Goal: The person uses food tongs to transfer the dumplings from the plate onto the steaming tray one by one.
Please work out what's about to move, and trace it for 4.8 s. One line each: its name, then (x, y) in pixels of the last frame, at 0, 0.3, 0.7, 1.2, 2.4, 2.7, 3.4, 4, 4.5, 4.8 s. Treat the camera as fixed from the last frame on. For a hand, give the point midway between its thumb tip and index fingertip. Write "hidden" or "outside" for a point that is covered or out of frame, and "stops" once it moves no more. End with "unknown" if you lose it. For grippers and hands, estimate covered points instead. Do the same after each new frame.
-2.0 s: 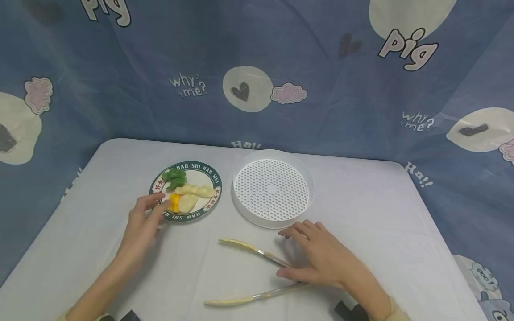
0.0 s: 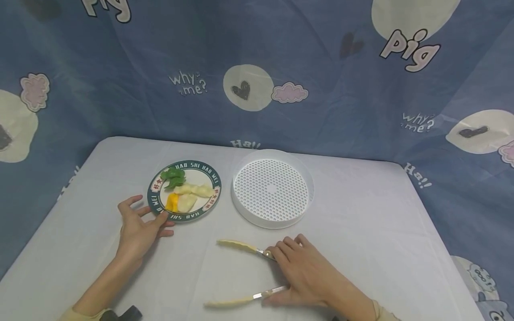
metal tongs with cream tips: (262, 273) (258, 266) (254, 257) (242, 241) (224, 222) (222, 218) (214, 213) stops
right hand: (258, 274) (258, 268) (252, 260) (241, 244) (226, 227) (224, 226) (219, 220) stops

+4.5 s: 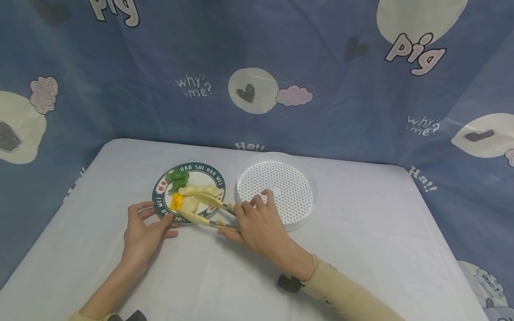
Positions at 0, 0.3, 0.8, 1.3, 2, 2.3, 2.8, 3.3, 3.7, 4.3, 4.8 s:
metal tongs with cream tips: (218, 215) (218, 216) (227, 211) (247, 197) (273, 195) (274, 195) (268, 197) (252, 198) (236, 202) (230, 203) (228, 202)
pale cream dumpling: (190, 204) (191, 205) (197, 197) (219, 182) (246, 178) (247, 177) (254, 189) stops
left hand: (154, 209) (154, 209) (154, 210) (154, 210) (154, 209) (155, 209) (162, 215) stops
right hand: (224, 222) (225, 223) (234, 221) (253, 210) (275, 209) (277, 210) (272, 213) (256, 212) (242, 214) (234, 213) (232, 212)

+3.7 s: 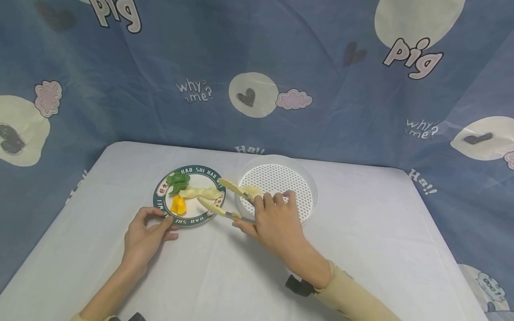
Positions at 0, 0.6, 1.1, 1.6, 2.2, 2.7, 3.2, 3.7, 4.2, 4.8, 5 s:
metal tongs with cream tips: (236, 204) (230, 205) (228, 204) (230, 202) (235, 203) (250, 199) (264, 193) (275, 187) (278, 183) (270, 185) (266, 187)
pale cream dumpling: (211, 193) (211, 193) (210, 194) (210, 192) (214, 191) (228, 183) (240, 174) (254, 168) (260, 168) (268, 167) (268, 167)
right hand: (242, 216) (234, 215) (232, 214) (234, 211) (237, 210) (251, 207) (263, 198) (272, 190) (278, 195) (271, 196) (266, 198)

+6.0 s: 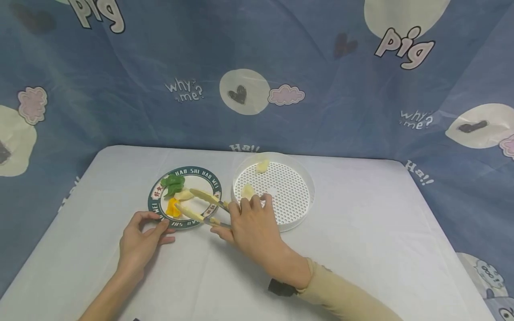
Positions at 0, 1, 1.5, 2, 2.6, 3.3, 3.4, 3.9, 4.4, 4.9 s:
metal tongs with cream tips: (215, 212) (198, 216) (198, 217) (200, 217) (213, 210) (244, 196) (250, 194) (265, 186) (268, 183) (269, 182)
orange dumpling: (173, 208) (176, 208) (176, 207) (179, 206) (190, 199) (224, 182) (228, 180) (244, 171) (248, 167) (249, 167)
right hand: (219, 221) (203, 223) (202, 223) (203, 220) (216, 218) (245, 200) (248, 199) (265, 197) (268, 195) (269, 194)

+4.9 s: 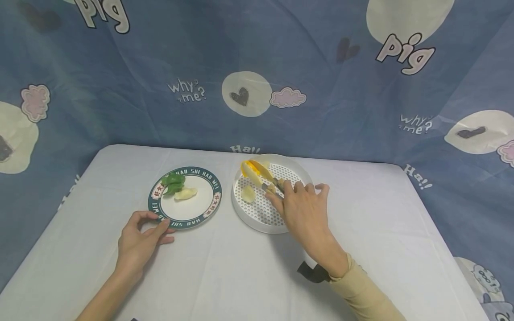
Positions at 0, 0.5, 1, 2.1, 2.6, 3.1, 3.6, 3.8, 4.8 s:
metal tongs with cream tips: (270, 184) (267, 184) (249, 187) (209, 204) (206, 204) (205, 205) (204, 205) (205, 206) (238, 194)
orange dumpling: (251, 168) (237, 196) stops
pale cream dumpling: (186, 193) (186, 193) (186, 193) (186, 193) (186, 193) (186, 193) (184, 195) (185, 195) (216, 180)
right hand: (269, 196) (266, 196) (250, 199) (213, 212) (208, 214) (207, 211) (205, 210) (207, 213) (240, 206)

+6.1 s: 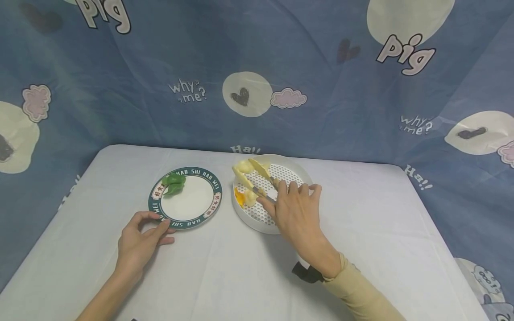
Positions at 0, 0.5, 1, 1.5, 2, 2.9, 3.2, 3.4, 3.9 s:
metal tongs with cream tips: (264, 185) (259, 185) (239, 190) (213, 198) (198, 203) (196, 203) (197, 208) (196, 208) (191, 205)
pale cream dumpling: (245, 168) (251, 185) stops
right hand: (264, 199) (259, 199) (241, 203) (216, 210) (200, 211) (197, 210) (198, 214) (197, 214) (194, 210)

